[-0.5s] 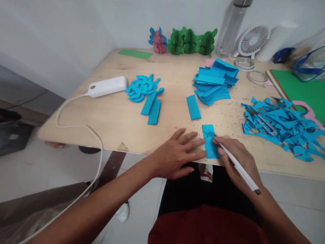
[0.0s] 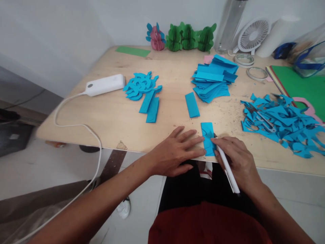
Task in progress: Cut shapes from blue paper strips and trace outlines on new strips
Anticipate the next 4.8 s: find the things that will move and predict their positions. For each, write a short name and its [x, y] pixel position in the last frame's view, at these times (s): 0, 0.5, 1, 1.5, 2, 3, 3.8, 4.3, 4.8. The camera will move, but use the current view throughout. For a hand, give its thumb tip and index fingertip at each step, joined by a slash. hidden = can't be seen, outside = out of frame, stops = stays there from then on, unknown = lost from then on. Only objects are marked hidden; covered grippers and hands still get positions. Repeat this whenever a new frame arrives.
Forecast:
left hand: [192, 167]/[204, 154] [192, 167]/[204, 151] [192, 167]/[204, 150] [192, 168]/[204, 150] [192, 168]/[205, 149] [208, 156]/[207, 151] stops

